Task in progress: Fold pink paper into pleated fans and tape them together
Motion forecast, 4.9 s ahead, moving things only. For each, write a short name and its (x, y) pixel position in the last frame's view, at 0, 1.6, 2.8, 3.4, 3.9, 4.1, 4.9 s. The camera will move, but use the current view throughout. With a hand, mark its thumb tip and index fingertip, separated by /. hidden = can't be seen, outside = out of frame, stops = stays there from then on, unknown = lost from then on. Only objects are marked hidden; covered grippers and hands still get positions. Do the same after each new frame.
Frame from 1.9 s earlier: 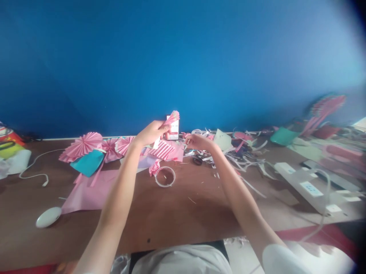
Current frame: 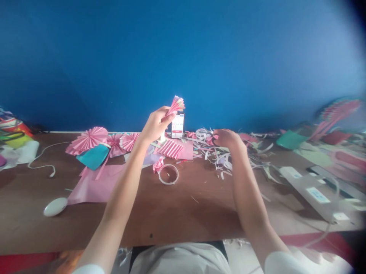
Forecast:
left hand: (177, 114)/(179, 115) (180, 115)/(179, 120) (175, 109)/(178, 113) stops

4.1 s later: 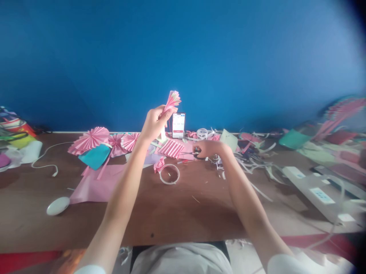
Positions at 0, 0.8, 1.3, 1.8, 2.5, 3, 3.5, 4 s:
pleated pink paper bundle: (168, 110) (168, 110) (169, 112) (171, 130) (174, 150) stops
black-handled scissors: (193, 153) (193, 154) (193, 156) (201, 150) (203, 150) (204, 149) (199, 148) (196, 147)
left hand: (174, 108)/(178, 113) (175, 107)/(179, 114) (175, 109)/(178, 114) (179, 129)/(176, 135) (184, 156)/(186, 153) (188, 151)/(186, 152) (187, 149)/(186, 150) (184, 148)/(183, 149)
right hand: (199, 158)/(196, 155) (198, 161)/(195, 158) (197, 160)/(192, 159) (204, 157)/(198, 155) (206, 157)/(199, 154) (207, 156)/(201, 153) (205, 154)/(200, 152) (202, 152)/(197, 152)

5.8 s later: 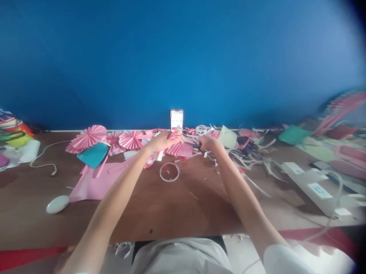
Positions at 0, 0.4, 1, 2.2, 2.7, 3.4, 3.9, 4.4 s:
pleated pink paper bundle: (170, 141) (159, 127) (136, 109) (140, 110) (153, 117) (159, 125) (160, 124) (155, 125)
thin pink string: hidden hidden (150, 118) (151, 120) (164, 123) (169, 126) (173, 129) (177, 124)
left hand: (179, 140)/(176, 141) (170, 126)/(168, 127) (148, 101)/(153, 106) (155, 104)/(156, 110) (166, 115)/(168, 117) (169, 109)/(181, 116) (167, 112)/(177, 121) (165, 115)/(171, 119)
right hand: (203, 150)/(198, 145) (192, 156)/(187, 151) (188, 154)/(186, 154) (216, 123)/(217, 122) (228, 124)/(230, 123) (189, 125)/(183, 127) (173, 130)/(178, 141) (188, 117)/(189, 130)

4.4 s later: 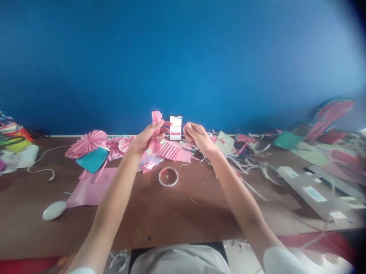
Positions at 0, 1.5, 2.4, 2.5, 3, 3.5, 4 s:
pleated pink paper bundle: (156, 131) (151, 125) (145, 121) (141, 120) (152, 127) (162, 133) (160, 130)
thin pink string: (176, 130) (180, 124) (178, 123) (178, 123) (186, 128) hidden hidden
left hand: (165, 121)/(171, 125) (158, 118)/(165, 118) (149, 112)/(156, 112) (146, 111)/(153, 111) (159, 118)/(169, 121) (172, 124)/(178, 133) (169, 119)/(177, 124)
right hand: (187, 124)/(187, 135) (196, 124)/(194, 127) (203, 127)/(202, 129) (206, 127)/(204, 129) (198, 126)/(201, 116) (166, 141)/(165, 127) (163, 140)/(165, 145)

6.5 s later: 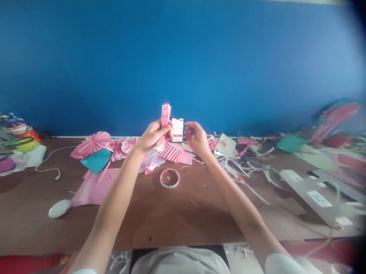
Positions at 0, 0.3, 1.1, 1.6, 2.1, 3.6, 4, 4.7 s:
pleated pink paper bundle: (164, 126) (164, 127) (155, 124) (155, 128) (159, 129) (154, 129) (150, 128) (156, 130)
thin pink string: (179, 129) (175, 132) (179, 125) (190, 128) hidden (174, 135) (178, 134) (171, 137)
left hand: (172, 126)/(173, 127) (173, 127)/(173, 128) (163, 124)/(163, 123) (161, 127)/(163, 127) (163, 129)/(171, 128) (160, 126)/(166, 132) (156, 125)/(161, 133) (162, 128)/(167, 137)
right hand: (187, 133)/(183, 130) (178, 138)/(174, 137) (198, 119)/(204, 130) (214, 117)/(218, 115) (171, 145)/(169, 149) (185, 136)/(186, 141) (196, 122)/(198, 133) (176, 143)/(174, 140)

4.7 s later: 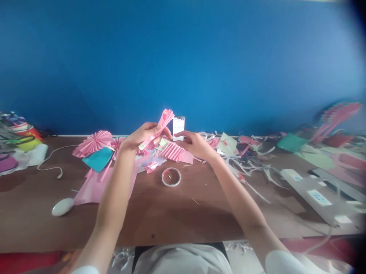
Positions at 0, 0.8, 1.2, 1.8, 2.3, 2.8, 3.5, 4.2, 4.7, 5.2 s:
pleated pink paper bundle: (158, 129) (153, 128) (155, 129) (155, 130) (154, 129) (154, 130) (167, 136) (165, 135) (165, 136) (172, 137)
thin pink string: (173, 136) (174, 137) (175, 139) (176, 137) (176, 136) (180, 128) (174, 138) (174, 141) (175, 137) (179, 137)
left hand: (163, 127)/(169, 136) (158, 124)/(165, 132) (160, 127)/(166, 133) (160, 127)/(166, 133) (161, 125)/(165, 133) (159, 126)/(162, 134) (171, 132)/(175, 139) (170, 130)/(174, 138) (170, 131)/(173, 137) (174, 133)/(175, 141)
right hand: (178, 142)/(175, 139) (186, 143)/(189, 147) (186, 145)/(190, 148) (190, 143)/(192, 148) (188, 137)/(188, 145) (196, 127)/(196, 133) (174, 145)/(174, 146) (177, 144)/(175, 146) (184, 138)/(186, 139) (189, 137)/(193, 139)

